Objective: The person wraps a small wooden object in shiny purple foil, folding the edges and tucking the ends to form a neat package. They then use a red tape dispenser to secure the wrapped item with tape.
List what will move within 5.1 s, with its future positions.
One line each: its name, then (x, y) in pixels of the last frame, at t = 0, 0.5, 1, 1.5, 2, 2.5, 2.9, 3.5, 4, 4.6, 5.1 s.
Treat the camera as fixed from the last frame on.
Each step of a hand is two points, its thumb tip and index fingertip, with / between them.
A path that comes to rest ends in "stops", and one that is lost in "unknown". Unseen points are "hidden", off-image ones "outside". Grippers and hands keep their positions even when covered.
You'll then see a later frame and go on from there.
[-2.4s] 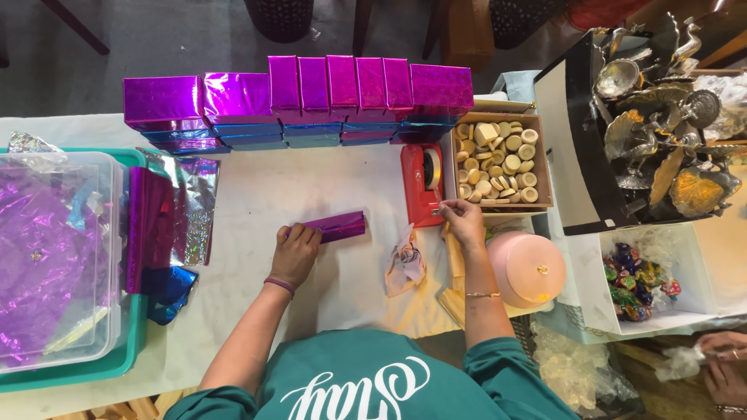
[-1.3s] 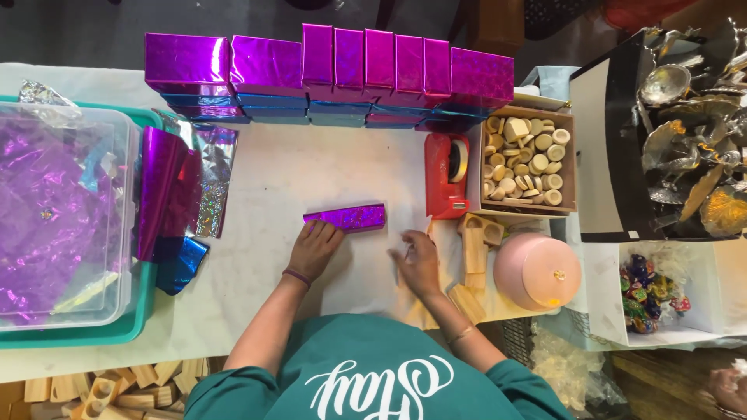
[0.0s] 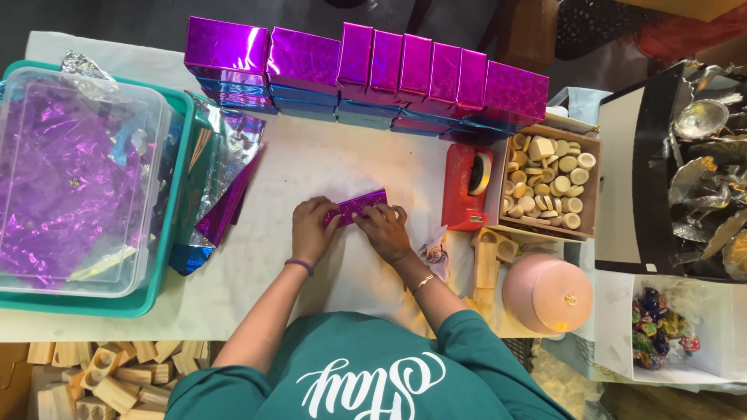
left hand: (338, 216)/(336, 206) (342, 222)/(339, 209) (342, 220)/(340, 208) (343, 219)/(339, 207) (341, 217)/(338, 207) (344, 221)/(343, 213) (344, 228)/(344, 220) (340, 230)/(347, 217) stops
right hand: (365, 228)/(353, 216) (373, 236)/(372, 215) (406, 236)/(410, 221) (457, 273)/(467, 272) (486, 291)/(497, 293) (427, 248)/(442, 223) (390, 244)/(390, 241) (362, 222)/(382, 213) (358, 219)/(377, 214) stops

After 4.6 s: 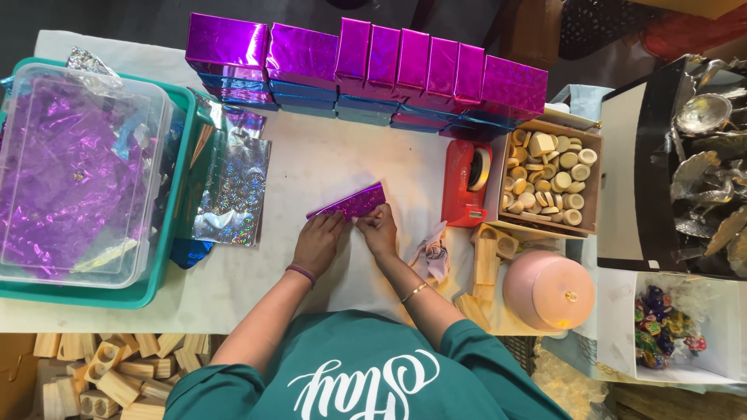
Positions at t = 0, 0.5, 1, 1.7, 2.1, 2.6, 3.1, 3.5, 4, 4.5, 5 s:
left hand: (335, 234)/(343, 218) (334, 234)/(342, 218) (333, 235)/(342, 218) (333, 236)/(341, 219) (334, 237)/(342, 220) (334, 239)/(340, 217) (347, 219)/(342, 219) (345, 226)/(342, 213) (344, 224)/(350, 204) stops
right hand: (354, 217)/(372, 214) (354, 218)/(370, 213) (354, 221)/(370, 215) (352, 220)/(368, 221) (356, 226)/(370, 225) (368, 234)/(351, 211) (365, 244)/(355, 215) (365, 246)/(357, 215) (360, 235)/(366, 215) (351, 220)/(367, 215) (358, 217)/(374, 213)

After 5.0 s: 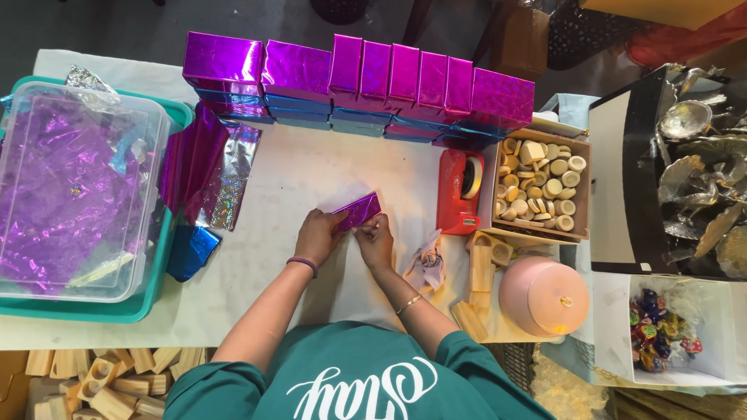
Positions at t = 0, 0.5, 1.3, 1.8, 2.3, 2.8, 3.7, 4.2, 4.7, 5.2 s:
small purple foil-wrapped package: (353, 213) (352, 212) (351, 213) (351, 213) (351, 212) (351, 213) (352, 213) (363, 211) (378, 262) (369, 246)
left hand: (342, 231)/(345, 213) (343, 231)/(345, 213) (341, 231)/(345, 213) (340, 233)/(344, 213) (339, 231)/(345, 212) (340, 233)/(345, 212) (341, 233)/(345, 211) (353, 234)/(346, 208) (358, 293)/(383, 259) (355, 279)/(373, 248)
right hand: (354, 227)/(369, 223) (356, 235)/(372, 230) (348, 228)/(363, 225) (356, 234)/(374, 234) (359, 248)/(345, 223) (364, 249)/(356, 236) (356, 235)/(354, 231) (394, 261)/(393, 257) (384, 275)/(381, 253) (380, 262)/(372, 234)

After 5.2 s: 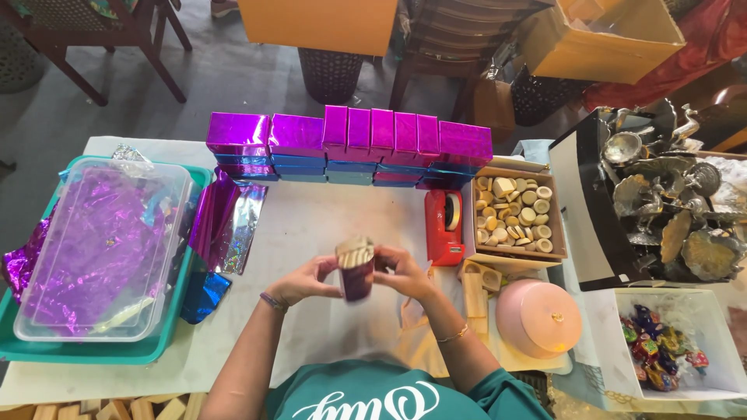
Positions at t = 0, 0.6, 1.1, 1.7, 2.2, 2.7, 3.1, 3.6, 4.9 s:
small purple foil-wrapped package: (356, 270) (341, 254) (344, 259) stops
left hand: (345, 299)/(360, 272) (339, 253)/(339, 243) (343, 257)/(343, 249) (330, 253)/(337, 244) (324, 262)/(341, 254) (342, 261)/(344, 256) (342, 259)/(343, 255) (345, 265)/(345, 253) (345, 266)/(329, 246)
right hand: (367, 284)/(358, 259) (350, 263)/(350, 243) (352, 255)/(348, 248) (354, 254)/(353, 250) (354, 257)/(351, 255) (355, 258)/(353, 252) (364, 256)/(355, 251) (354, 263)/(353, 254) (352, 261)/(350, 253)

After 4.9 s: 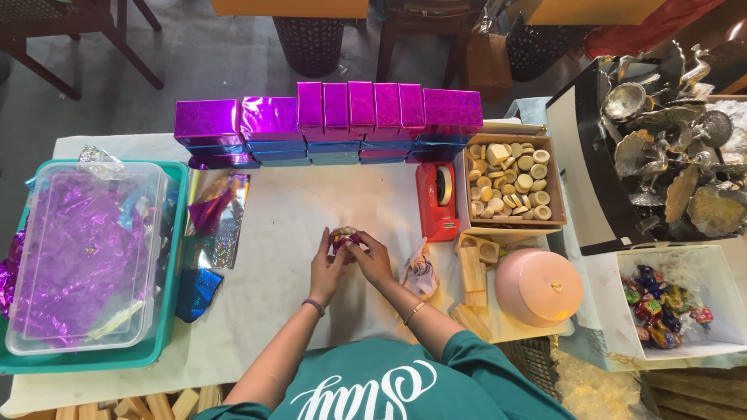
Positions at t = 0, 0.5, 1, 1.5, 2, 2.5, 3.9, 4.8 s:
left hand: (343, 248)/(325, 228) (338, 244)/(333, 226) (328, 243)/(322, 228) (340, 242)/(341, 232) (339, 244)/(334, 232) (340, 245)/(339, 237) (338, 237)/(340, 232) (338, 244)/(339, 232)

